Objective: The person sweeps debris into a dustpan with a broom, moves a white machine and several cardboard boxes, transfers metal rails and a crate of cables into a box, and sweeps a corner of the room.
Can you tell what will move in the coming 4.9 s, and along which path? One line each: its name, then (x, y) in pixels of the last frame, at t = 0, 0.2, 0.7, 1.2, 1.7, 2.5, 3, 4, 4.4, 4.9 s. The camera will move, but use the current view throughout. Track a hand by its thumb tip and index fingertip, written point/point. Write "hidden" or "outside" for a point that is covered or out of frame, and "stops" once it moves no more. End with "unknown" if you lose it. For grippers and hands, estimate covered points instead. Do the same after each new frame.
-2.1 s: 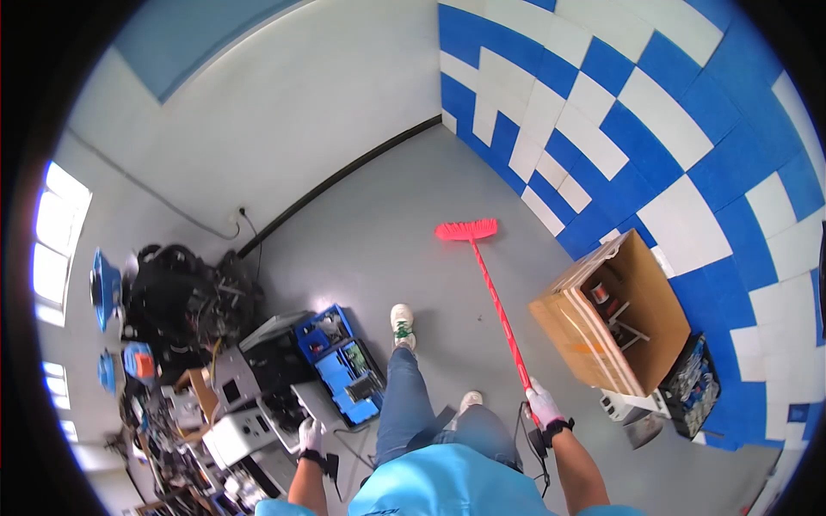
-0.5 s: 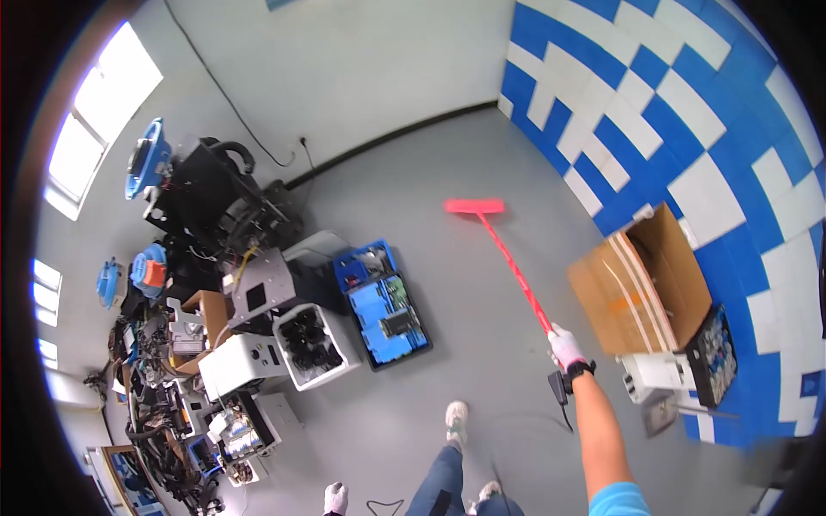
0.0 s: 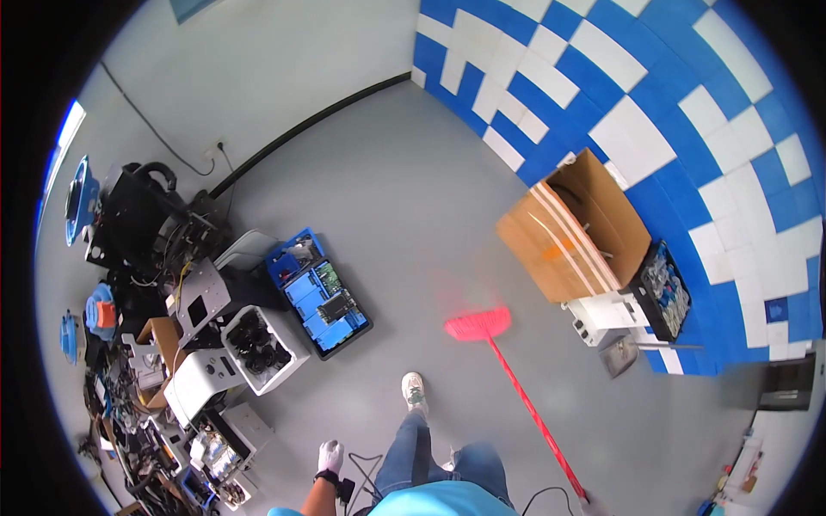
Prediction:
red broom with pink bristles: (523, 396) (538, 425) (532, 372) (510, 490) (480, 425) outside (549, 465) (524, 494) outside (575, 487)
left hand: (340, 446)/(337, 444) (340, 426)/(337, 423) (317, 442)/(312, 436) (341, 472)/(335, 468) (325, 486)/(320, 480) (356, 480)/(350, 471) (330, 472)/(327, 461) (407, 422)/(402, 410) (448, 396)/(444, 395) (519, 351)/(515, 341)
right hand: (581, 500)/(582, 491) outside (542, 459)/(537, 458) outside (509, 498)/(513, 487) outside outside outside outside outside

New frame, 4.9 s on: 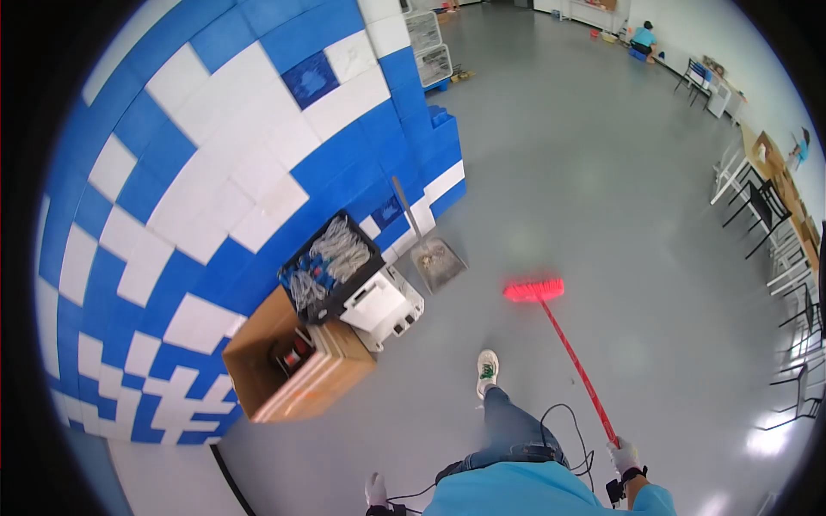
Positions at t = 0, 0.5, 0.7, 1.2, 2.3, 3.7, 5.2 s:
red broom with pink bristles: (576, 361) (574, 342) (560, 336) (527, 328) (569, 307) (559, 302) (565, 296)
gray long-handled dustpan: (436, 261) (436, 261) (436, 261) (437, 260) (456, 243) (623, 323) (580, 325)
left hand: (380, 472)/(376, 468) (357, 284)/(353, 279) (380, 212)/(371, 201) (393, 199)/(393, 193) (414, 191)/(414, 191) (655, 260)/(655, 263) (627, 286)/(624, 290)
right hand: (612, 445)/(615, 441) (602, 437)/(611, 441) (576, 430)/(588, 439) (500, 393)/(506, 411) (521, 367)/(530, 374) (530, 203)/(523, 218) (540, 205)/(533, 218)

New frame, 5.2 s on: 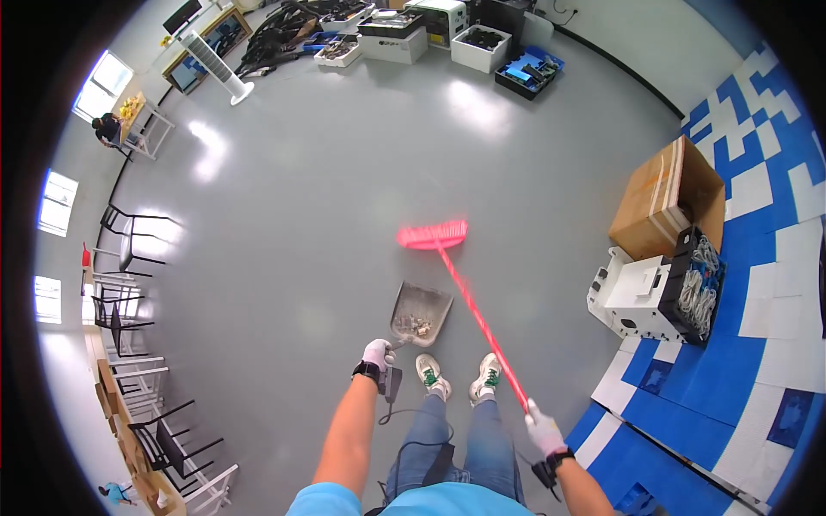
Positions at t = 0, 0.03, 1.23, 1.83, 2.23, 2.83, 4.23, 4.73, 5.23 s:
red broom with pink bristles: (479, 319) (477, 329) (470, 410) (464, 279) (435, 411) (457, 365) (409, 428) (414, 419) (338, 475)
gray long-handled dustpan: (419, 316) (420, 316) (421, 339) (402, 342) (393, 346) (398, 354) (367, 390) (336, 412) (324, 411)
left hand: (388, 346)/(392, 343) (388, 346)/(390, 343) (382, 363)/(381, 363) (372, 376)/(370, 381) (375, 372)/(375, 372) (360, 393)/(358, 395) (324, 434)/(323, 437) (283, 441)/(282, 441) (276, 430)/(274, 431)
right hand: (531, 421)/(534, 405) (528, 427)/(531, 411) (531, 513)/(534, 498) (493, 366)/(501, 350) outside/(502, 507) (481, 475)/(491, 459) outside/(476, 511) (433, 509)/(442, 494) outside

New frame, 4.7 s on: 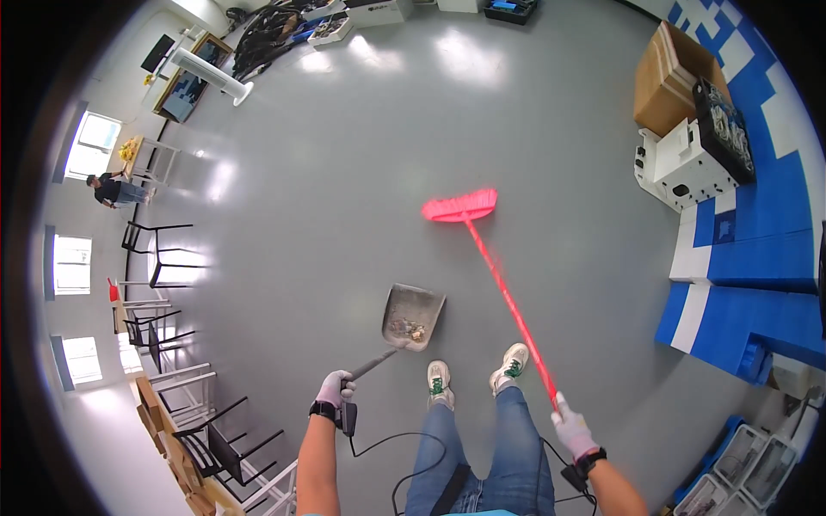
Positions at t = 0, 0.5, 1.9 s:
red broom with pink bristles: (508, 298) (427, 399) (524, 340)
right hand: (555, 416)/(561, 393) outside/(503, 511) (507, 462)/(526, 446)

